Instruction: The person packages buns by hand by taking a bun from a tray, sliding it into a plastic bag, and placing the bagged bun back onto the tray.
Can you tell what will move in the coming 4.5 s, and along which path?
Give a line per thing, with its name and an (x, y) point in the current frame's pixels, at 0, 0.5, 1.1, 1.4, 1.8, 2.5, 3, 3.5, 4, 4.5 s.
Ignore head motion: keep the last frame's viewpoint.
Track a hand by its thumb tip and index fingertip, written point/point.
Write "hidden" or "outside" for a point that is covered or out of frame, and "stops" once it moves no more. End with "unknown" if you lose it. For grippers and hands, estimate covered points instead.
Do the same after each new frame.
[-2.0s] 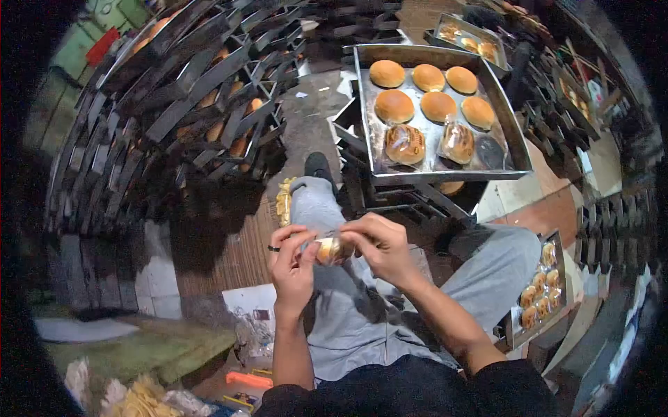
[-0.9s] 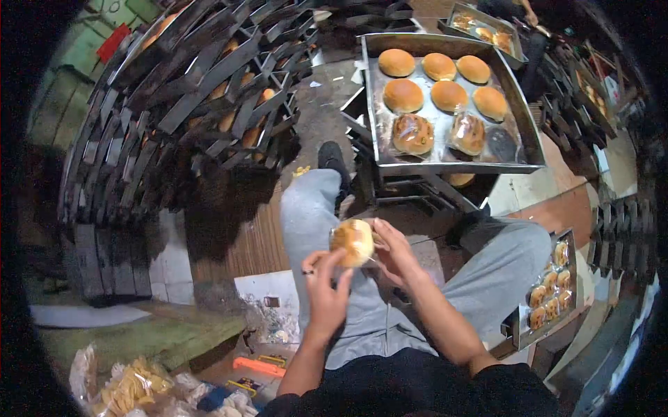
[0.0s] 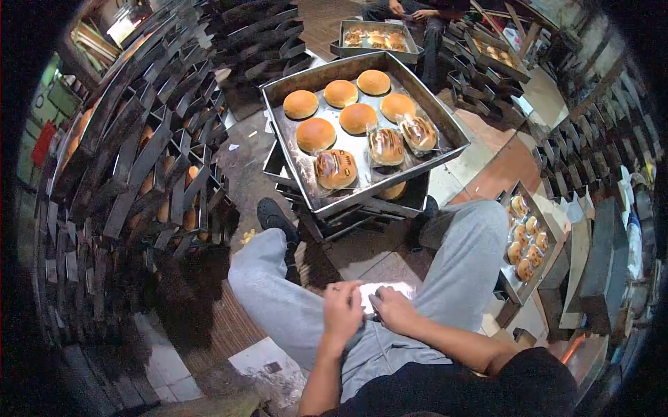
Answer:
round golden bun: (315, 134) (315, 134) (315, 134) (315, 134) (309, 138) (331, 276) (295, 247) (294, 281) (303, 285) (295, 283)
clear plastic bag: hidden (383, 294) (316, 267) (251, 249) (270, 240) (274, 255) (291, 252) hidden hidden hidden
left hand: (358, 293)/(357, 285) (381, 295)/(372, 282) (325, 282)/(298, 263) (238, 251)/(248, 238) (250, 240)/(263, 224) (251, 254)/(263, 240) (271, 258)/(293, 235) (252, 301)/(279, 274) (267, 304)/(269, 304) (259, 292)/(257, 298)
right hand: (378, 309)/(375, 301) (392, 290)/(387, 279) (334, 331)/(316, 276) (357, 153)/(368, 137) (299, 127)/(309, 119) (341, 290)/(326, 255) (318, 295)/(312, 285) (318, 293)/(307, 290) (317, 272)/(314, 265) (312, 254)/(315, 257)

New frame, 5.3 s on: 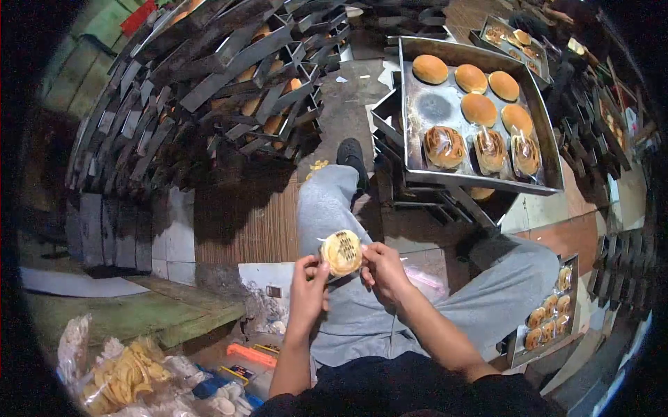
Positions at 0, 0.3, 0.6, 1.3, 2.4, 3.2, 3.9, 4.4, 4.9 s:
round golden bun: (341, 252) (402, 223) (440, 100) (426, 96) stops
round golden bun: (430, 69) (430, 69) (430, 69) (430, 69) (433, 72) (360, 232) (347, 185) (346, 233) (369, 244)
clear plastic bag: hidden hidden hidden (427, 265) (341, 154) (345, 194) hidden hidden hidden
left hand: (325, 265)/(323, 264) (391, 278)/(385, 263) (398, 288)/(399, 284) (413, 260)/(415, 244) (323, 152)/(338, 141) (323, 187)/(349, 177) (316, 183)/(346, 173) (332, 226)/(332, 218) (339, 212)/(332, 216)
right hand: (366, 246)/(363, 254) (413, 222)/(423, 193) (455, 87)/(468, 99) (446, 269)/(445, 259) (422, 51)/(438, 59) (374, 265)/(369, 237) (388, 239)/(385, 228) (369, 233)/(364, 225) (392, 207)/(391, 210)

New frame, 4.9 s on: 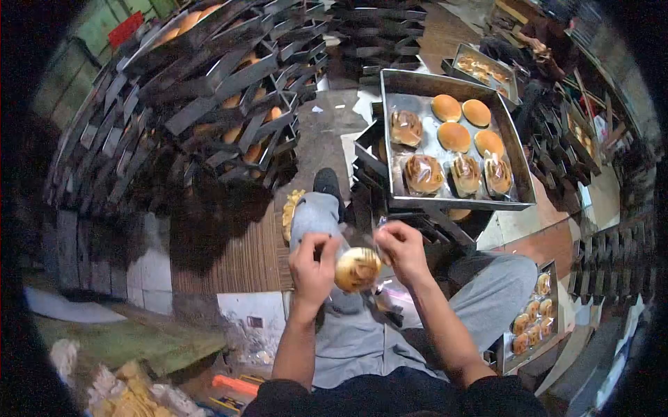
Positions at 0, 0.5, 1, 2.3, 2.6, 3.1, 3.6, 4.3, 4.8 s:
round golden bun: (357, 269) (349, 277) (330, 279) (409, 97) stops
round golden bun: (454, 137) (454, 137) (454, 137) (454, 137) (454, 137) (454, 137) (454, 137) (454, 138) (428, 199)
clear plastic bag: hidden hidden hidden hidden hidden (415, 294) (393, 254) (341, 203) (337, 213)
left hand: (333, 239)/(325, 243) (308, 240)/(304, 245) (319, 295)/(315, 286) (392, 297)/(389, 289) (395, 291)/(393, 283) (405, 287)/(403, 289) (409, 291)/(416, 265) (324, 198)/(342, 189) (312, 204)/(330, 196)
right hand: (380, 232)/(379, 235) (368, 230)/(370, 233) (349, 268)/(348, 273) (396, 312)/(401, 297) (398, 309)/(399, 303) (429, 289)/(429, 281) (373, 294)/(378, 243) (452, 120)/(454, 131) (447, 210)/(436, 188)

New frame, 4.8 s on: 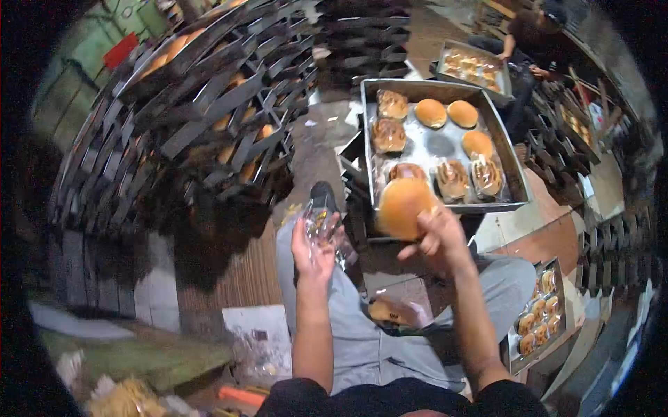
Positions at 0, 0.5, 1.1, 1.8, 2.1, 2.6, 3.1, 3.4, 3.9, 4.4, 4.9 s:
round golden bun: (406, 208) (332, 255) (344, 244) (350, 230) (309, 231) (324, 241) (318, 275) (321, 269) (347, 288) (327, 276) (315, 290)
left hand: (297, 220)/(314, 211) (295, 237)/(317, 223) (308, 233)/(329, 215) (331, 232)/(357, 219) (285, 235)/(310, 215) (282, 248)/(312, 221) (287, 283)/(318, 275) (306, 275)/(299, 262) (310, 273)/(301, 280) (288, 265)/(283, 273) (291, 302)/(290, 307)
right hand: (422, 218)/(415, 197) (350, 280)/(338, 252) (356, 274)/(346, 252) (368, 285)/(364, 267) (349, 344)/(350, 340) (316, 293)/(320, 288) (340, 274)/(335, 265) (332, 259)/(333, 253) (378, 259)/(373, 265) (351, 249)/(349, 254) (337, 282)/(337, 291)

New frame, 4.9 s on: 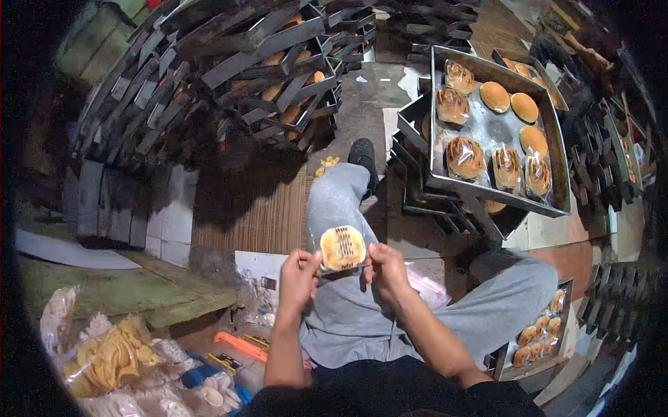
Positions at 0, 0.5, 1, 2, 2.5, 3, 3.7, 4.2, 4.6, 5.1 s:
round golden bun: (342, 248) (482, 161) (503, 127) stops
round golden bun: (533, 141) (533, 141) (533, 141) (533, 141) (533, 141) (540, 147) (378, 216) (380, 184) (367, 202) (360, 237)
clear plastic bag: hidden hidden hidden (431, 262) (367, 172) (371, 169) (363, 179) hidden hidden hidden
left hand: (319, 256)/(316, 261) (350, 264)/(334, 237) (333, 225)/(328, 211) (424, 270)/(450, 250) (347, 164)/(359, 158) (346, 161)/(367, 150) (334, 188)/(375, 171) (359, 189)/(392, 179) (336, 202)/(368, 189) (346, 220)/(346, 212)
right hand: (371, 244)/(369, 254) (514, 167)/(515, 141) (416, 288)/(417, 286) (416, 285)/(426, 249) (468, 192)/(465, 177) (548, 133)/(548, 138) (385, 259)/(383, 231) (386, 248)/(388, 236) (400, 246)/(398, 237) (387, 231)/(386, 221)

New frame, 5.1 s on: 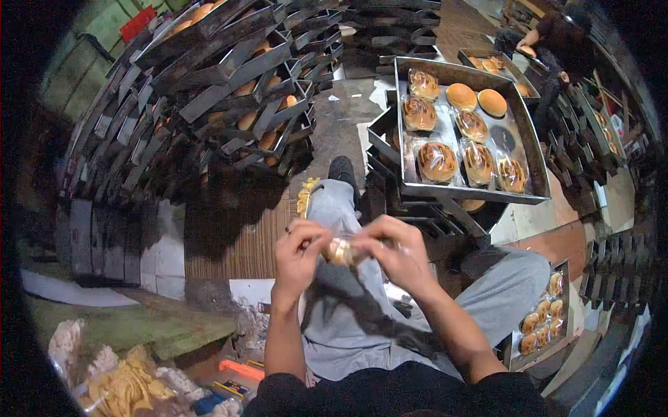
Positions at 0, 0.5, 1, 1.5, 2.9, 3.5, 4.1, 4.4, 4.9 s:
round golden bun: (339, 251) (345, 260) (329, 230) (328, 249) (504, 132) stops
round golden bun: (461, 97) (461, 97) (461, 97) (461, 97) (461, 97) (461, 97) (456, 93) (469, 100) (389, 255)
clear plastic bag: hidden hidden hidden hidden (425, 281) (407, 228) (326, 169) (336, 168) (323, 188)
left hand: (325, 237)/(324, 230) (322, 243)/(313, 245) (304, 230)/(296, 237) (306, 254)/(300, 262) (411, 283)/(410, 272) (393, 277)/(408, 233) (310, 170)/(325, 164) (312, 167)/(330, 155) (297, 191)/(315, 176)
right hand: (364, 242)/(363, 233) (379, 241)/(378, 241) (363, 225)/(365, 231) (359, 241)/(359, 251) (439, 281)/(440, 270) (389, 279)/(398, 225) (449, 99)/(450, 87) (466, 91)/(478, 86) (400, 274)/(390, 233)

